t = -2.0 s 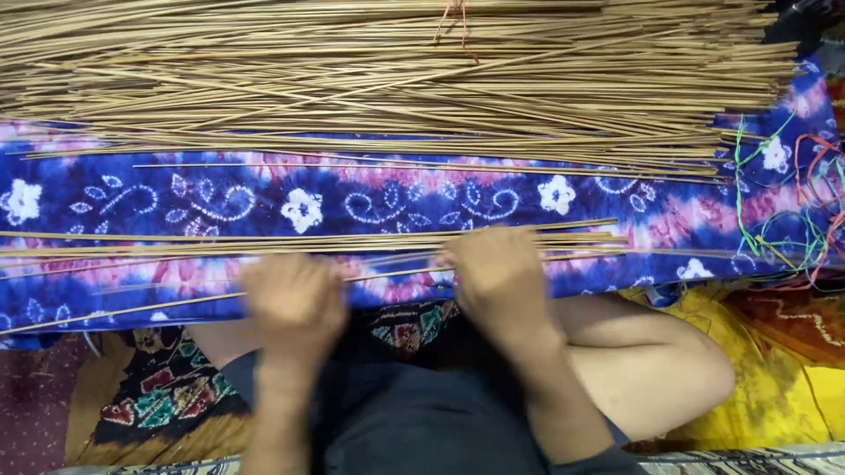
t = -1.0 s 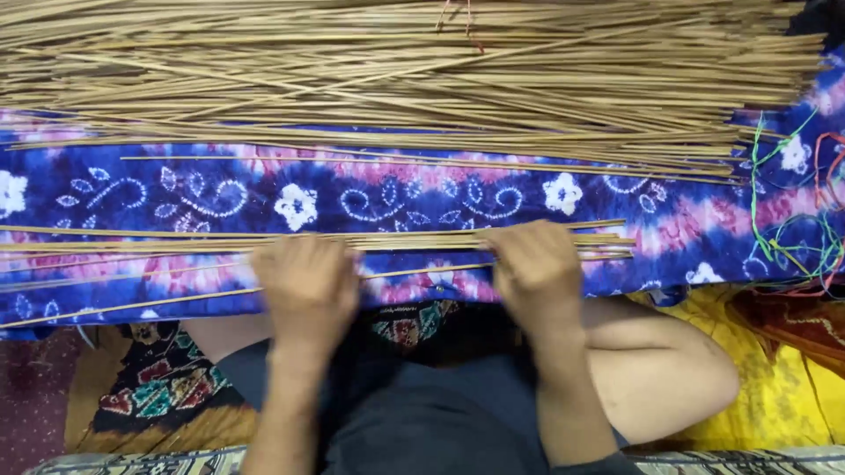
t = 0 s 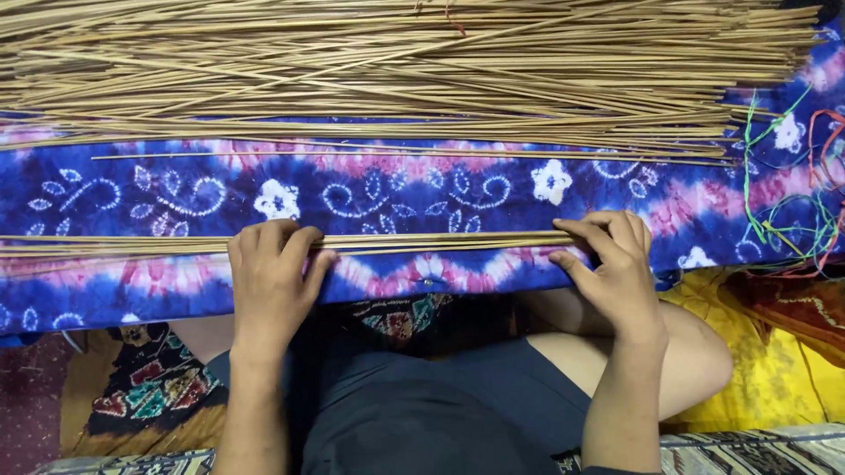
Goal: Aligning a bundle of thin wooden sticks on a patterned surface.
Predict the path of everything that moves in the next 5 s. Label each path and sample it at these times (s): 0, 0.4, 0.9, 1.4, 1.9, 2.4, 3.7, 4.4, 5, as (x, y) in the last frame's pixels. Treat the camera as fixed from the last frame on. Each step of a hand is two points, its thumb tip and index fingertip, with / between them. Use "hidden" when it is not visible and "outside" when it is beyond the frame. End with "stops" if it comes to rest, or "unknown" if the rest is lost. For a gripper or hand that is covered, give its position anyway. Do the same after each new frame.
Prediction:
small bundle of thin wooden sticks: (310, 243) (308, 242) (294, 243) (299, 228) (287, 227) (306, 212) (270, 223) (269, 229) (257, 248)
thin wooden stick: (409, 154) (409, 154) (409, 154) (409, 154) (409, 154) (409, 154) (409, 154) (409, 154) (413, 188)
left hand: (335, 252)/(319, 233) (335, 240)/(311, 237) (338, 243)/(312, 237) (304, 202)/(292, 229) (298, 206)/(279, 232) (331, 199)/(323, 206) (334, 224)/(314, 215) (335, 214)/(326, 189) (319, 203)/(312, 192)
right hand: (548, 254)/(556, 224) (548, 265)/(562, 245) (543, 265)/(560, 259) (551, 240)/(570, 202) (712, 178)/(635, 146) (640, 179)/(615, 144) (511, 234)/(529, 216) (526, 228)/(529, 211) (552, 208)/(545, 195)

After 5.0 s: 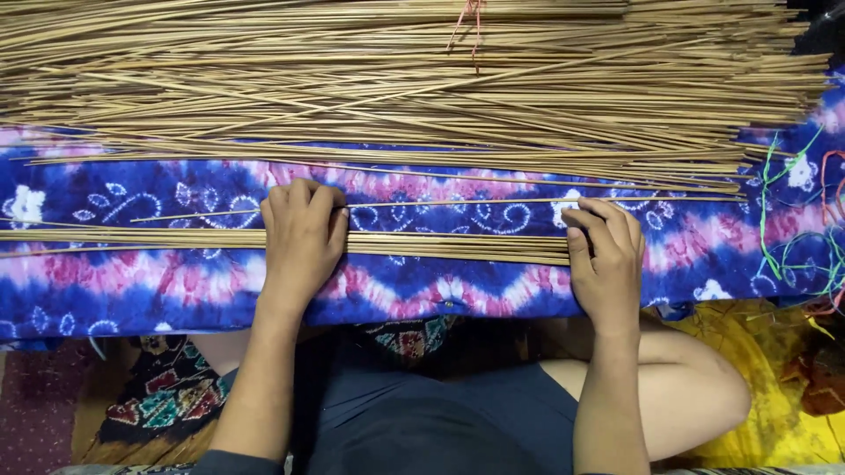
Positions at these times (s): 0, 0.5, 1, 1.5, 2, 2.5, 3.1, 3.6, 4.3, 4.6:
thin wooden stick: (436, 202) (421, 207) (394, 229) (406, 274) (381, 287) (322, 268) (349, 277) (355, 274) (350, 302) (385, 286)
left hand: (344, 214)/(339, 204) (344, 215)/(335, 209) (328, 224)/(317, 226) (356, 265)/(348, 265) (375, 280)/(366, 295) (336, 260)/(324, 265) (360, 272)/(347, 269) (308, 271)/(304, 276) (381, 289)/(374, 291) (347, 278)/(342, 278)
right hand: (568, 225)/(562, 212) (557, 232)/(563, 212) (563, 232)/(578, 204) (501, 274)/(479, 259) (492, 269)/(469, 270) (487, 260)/(476, 258) (517, 285)/(504, 268) (521, 281)/(509, 280) (466, 290)/(460, 292) (486, 283)/(477, 281)

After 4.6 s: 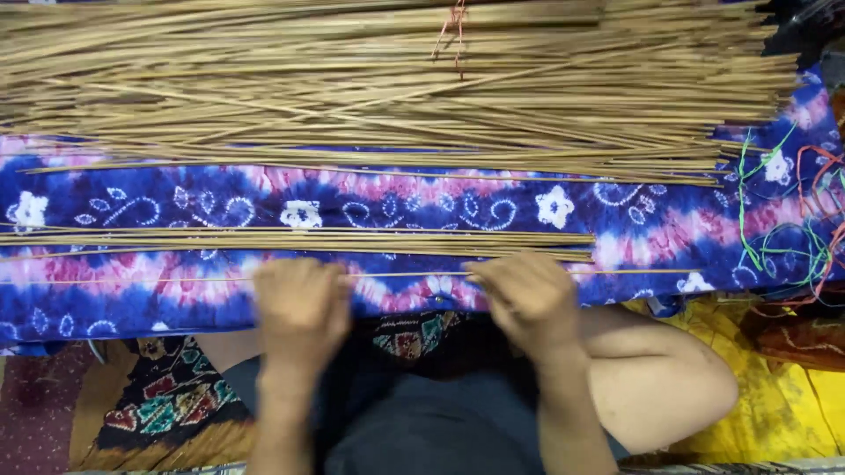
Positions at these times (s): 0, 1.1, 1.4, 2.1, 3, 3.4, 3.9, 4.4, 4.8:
thin wooden stick: (385, 274) (404, 266) (398, 257) (359, 260) (380, 264) (388, 259) (436, 279) (340, 279) (331, 260)
left hand: (348, 273)/(343, 273) (331, 267)/(328, 267) (294, 254)/(288, 258) (324, 262)/(316, 261) (339, 270)/(338, 266) (326, 264)/(319, 262) (382, 280)/(379, 280) (371, 284)/(362, 281) (273, 260)/(260, 259)
right hand: (481, 276)/(472, 273) (487, 267)/(480, 267) (523, 254)/(516, 252) (513, 257)/(502, 255) (542, 262)/(533, 260) (544, 269)/(527, 263) (465, 286)/(449, 274) (465, 282)/(451, 273) (570, 255)/(569, 246)

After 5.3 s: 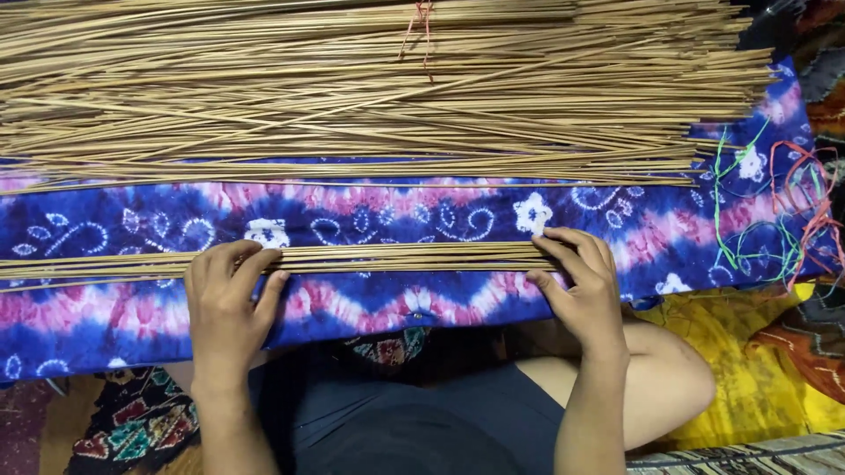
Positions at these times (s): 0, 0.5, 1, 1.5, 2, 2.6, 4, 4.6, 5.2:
small bundle of thin wooden sticks: (291, 260) (291, 256) (292, 253) (291, 255) (299, 254) (297, 255) (270, 252) stops
thin wooden stick: hidden hidden hidden hidden hidden hidden (365, 210) (319, 221) (314, 261)
left hand: (286, 270)/(278, 254) (299, 272)/(294, 249) (279, 262)/(273, 245) (273, 265)/(259, 247) (312, 263)/(305, 244) (325, 255)/(313, 248) (332, 222)/(322, 209) (260, 233)/(249, 237) (274, 264)/(265, 270)
right hand: (523, 273)/(532, 239) (530, 257)/(529, 229) (579, 251)/(581, 212) (552, 249)/(542, 220) (533, 248)/(526, 238) (530, 250)/(526, 236) (476, 224)/(467, 193) (501, 207)/(493, 203) (488, 246)/(482, 243)

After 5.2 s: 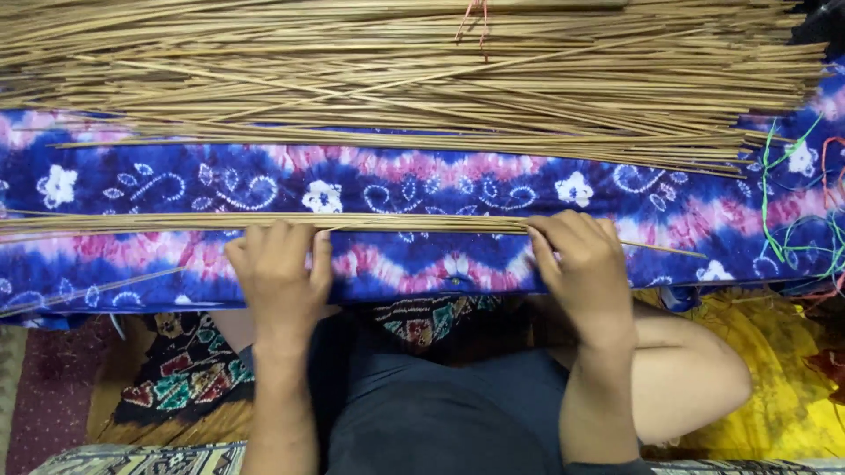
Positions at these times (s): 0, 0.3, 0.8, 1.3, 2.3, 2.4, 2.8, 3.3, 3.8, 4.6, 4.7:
thin wooden stick: (363, 231) (393, 253) (397, 247) (344, 241) (343, 233) (363, 243) (338, 241) (365, 237) (334, 262) (355, 265) (349, 276)
left hand: (324, 232)/(316, 237) (385, 254)/(374, 257) (363, 248)/(355, 255) (332, 239)/(330, 239) (296, 234)/(293, 237) (346, 242)/(345, 246) (332, 240)/(329, 243) (330, 239)/(326, 246) (383, 258)/(381, 258) (377, 256)/(379, 265) (405, 269)/(404, 271)
right hand: (529, 230)/(524, 226) (475, 257)/(470, 251) (474, 252)/(469, 249) (498, 242)/(490, 236) (541, 239)/(532, 234) (516, 238)/(509, 235) (536, 239)/(526, 235) (510, 251)/(497, 243) (494, 256)/(486, 249) (505, 255)/(502, 259) (478, 266)/(477, 268)

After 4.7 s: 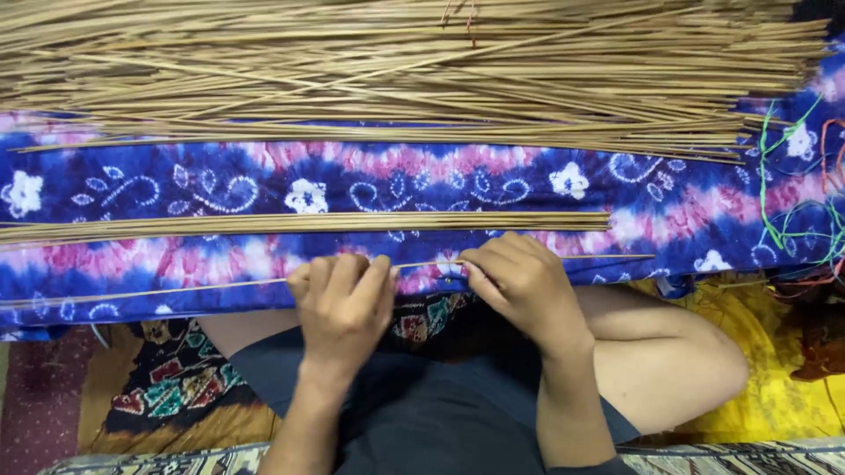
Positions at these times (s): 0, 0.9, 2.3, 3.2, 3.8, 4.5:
thin wooden stick: (330, 274) (316, 256) hidden hidden hidden hidden
thin wooden stick: hidden hidden hidden (363, 165) (356, 198) (355, 223)
left hand: (390, 264)/(388, 266) (351, 252)/(343, 253) (363, 175)/(355, 135) (350, 171)/(337, 164) (215, 219)/(211, 217) (301, 228)/(292, 234)
right hand: (466, 258)/(465, 261) (498, 243)/(491, 239) (543, 185)/(539, 155) (532, 194)/(531, 164) (541, 183)/(545, 142) (519, 222)/(508, 213)

